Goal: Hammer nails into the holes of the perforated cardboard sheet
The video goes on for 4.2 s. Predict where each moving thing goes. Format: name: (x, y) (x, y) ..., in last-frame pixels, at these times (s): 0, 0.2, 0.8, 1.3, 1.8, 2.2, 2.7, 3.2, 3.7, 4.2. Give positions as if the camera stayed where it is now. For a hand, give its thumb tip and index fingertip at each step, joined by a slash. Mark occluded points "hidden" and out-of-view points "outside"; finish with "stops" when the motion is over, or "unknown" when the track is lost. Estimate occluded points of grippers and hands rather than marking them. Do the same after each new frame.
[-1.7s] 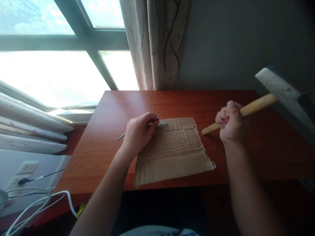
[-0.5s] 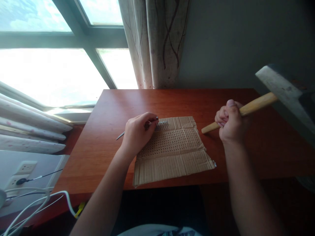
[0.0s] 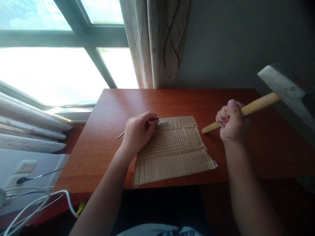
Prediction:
wooden-handled hammer: (257, 104) (257, 104) (258, 104) (245, 99) (198, 111) (181, 108) (179, 114) (178, 116) (181, 115) (178, 117)
left hand: (156, 121)/(157, 121) (157, 121)/(157, 122) (157, 122)/(157, 123) (157, 122)/(157, 122) (156, 123)/(158, 122) (156, 122)/(157, 121) (156, 122)/(158, 122) (156, 123)/(159, 122) (157, 130)/(157, 123) (157, 130)/(157, 122)
right hand: (230, 101)/(232, 118) (230, 101)/(232, 118) (231, 100)/(231, 117) (220, 98)/(224, 115) (192, 121)/(200, 125) (181, 119)/(196, 128) (179, 122)/(194, 130) (178, 124)/(193, 131) (182, 125)/(196, 132) (178, 125)/(190, 133)

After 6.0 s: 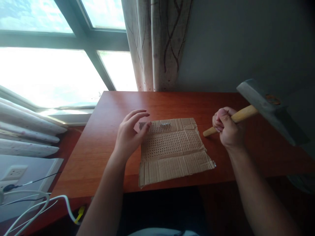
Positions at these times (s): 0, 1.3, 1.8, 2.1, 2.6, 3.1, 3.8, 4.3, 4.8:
wooden-handled hammer: (246, 113) (257, 109) (256, 110) (257, 109) (257, 109) (257, 109) (257, 109) (253, 110) (202, 117)
steel nail: hidden (125, 134) (126, 133) (125, 128) (156, 118) (158, 121) stops
left hand: (149, 124)/(150, 117) (125, 136)/(125, 137) (126, 133)/(126, 134) (125, 131)/(125, 131) (155, 122)/(154, 120) (158, 124)/(158, 122) (158, 123)/(159, 122) stops
right hand: (220, 110)/(219, 121) (234, 105)/(231, 117) (230, 106)/(231, 118) (230, 105)/(231, 117) (231, 106)/(231, 118) (229, 106)/(231, 117) (229, 107)/(230, 117) (228, 106)/(228, 118) (193, 124)/(198, 126)

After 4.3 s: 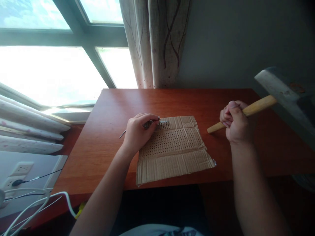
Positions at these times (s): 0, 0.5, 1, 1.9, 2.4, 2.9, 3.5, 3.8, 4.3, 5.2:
wooden-handled hammer: (257, 106) (201, 114) (184, 109) (180, 113) (182, 112) (177, 116) (175, 119) (175, 120) (236, 97) (252, 105)
left hand: (157, 122)/(159, 121) (156, 122)/(158, 121) (155, 122)/(158, 121) (155, 123)/(158, 122) (157, 127)/(159, 122) (157, 128)/(158, 123) (157, 128)/(158, 122) (157, 128)/(158, 122) (158, 128)/(158, 122) (141, 120)/(141, 115)
right hand: (229, 103)/(230, 115) (192, 121)/(198, 124) (181, 119)/(195, 127) (179, 120)/(194, 127) (182, 121)/(195, 128) (177, 122)/(187, 129) (177, 125)/(184, 131) (177, 126)/(183, 131) (215, 98)/(217, 112) (230, 101)/(228, 119)

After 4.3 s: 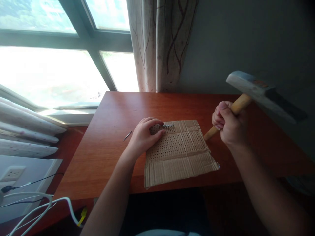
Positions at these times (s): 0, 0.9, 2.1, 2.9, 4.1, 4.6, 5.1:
wooden-handled hammer: (240, 104) (254, 111) (258, 109) (252, 107) (261, 110) stops
steel nail: (127, 136) (127, 136) (127, 136) (128, 135) (130, 134) (132, 125) (158, 120)
left hand: (164, 131)/(164, 125) (149, 123)/(148, 118) (130, 143)/(129, 136) (131, 136)/(130, 132) (130, 135)/(129, 136) (133, 129)/(132, 128) (160, 123)/(159, 122)
right hand: (221, 104)/(222, 117) (234, 107)/(232, 123) (242, 104)/(235, 120) (236, 104)/(232, 120) (243, 105)/(237, 121) (241, 105)/(236, 121) (240, 105)/(236, 121)

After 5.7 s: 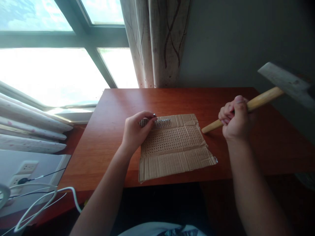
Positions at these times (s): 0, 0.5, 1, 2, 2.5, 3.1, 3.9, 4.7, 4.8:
wooden-handled hammer: (261, 100) (261, 100) (259, 100) (200, 106) (180, 106) (176, 106) (175, 110) (178, 109) (173, 112)
left hand: (154, 119)/(154, 118) (155, 120)/(155, 119) (156, 121)/(156, 119) (156, 122)/(157, 120) (156, 121)/(157, 120) (156, 121)/(157, 120) (155, 122)/(157, 121) (157, 127)/(157, 121) (157, 127)/(157, 121)
right hand: (236, 97)/(234, 113) (236, 97)/(234, 113) (234, 96)/(234, 113) (191, 110)/(198, 113) (179, 115)/(195, 121) (173, 114)/(191, 121) (175, 118)/(190, 125) (176, 116)/(190, 123) (174, 118)/(187, 125)

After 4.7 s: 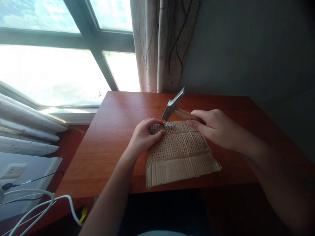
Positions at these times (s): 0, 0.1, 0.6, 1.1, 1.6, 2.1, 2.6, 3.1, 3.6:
wooden-handled hammer: (187, 115) (182, 118) (182, 122) (189, 119) (217, 124) (211, 130) (201, 125) (198, 123) (198, 122)
left hand: (163, 131)/(163, 126) (164, 132)/(163, 126) (163, 132)/(164, 125) (163, 132)/(163, 126) (164, 131)/(163, 126) (164, 131)/(163, 126) (163, 131)/(163, 126) (163, 131)/(163, 126) (148, 124)/(143, 117)
right hand: (185, 123)/(198, 130) (183, 124)/(195, 131) (182, 128)/(192, 134) (186, 124)/(196, 131) (207, 122)/(206, 119) (204, 125)/(206, 121) (193, 119)/(195, 118) (193, 116)/(195, 115) (205, 125)/(199, 128)

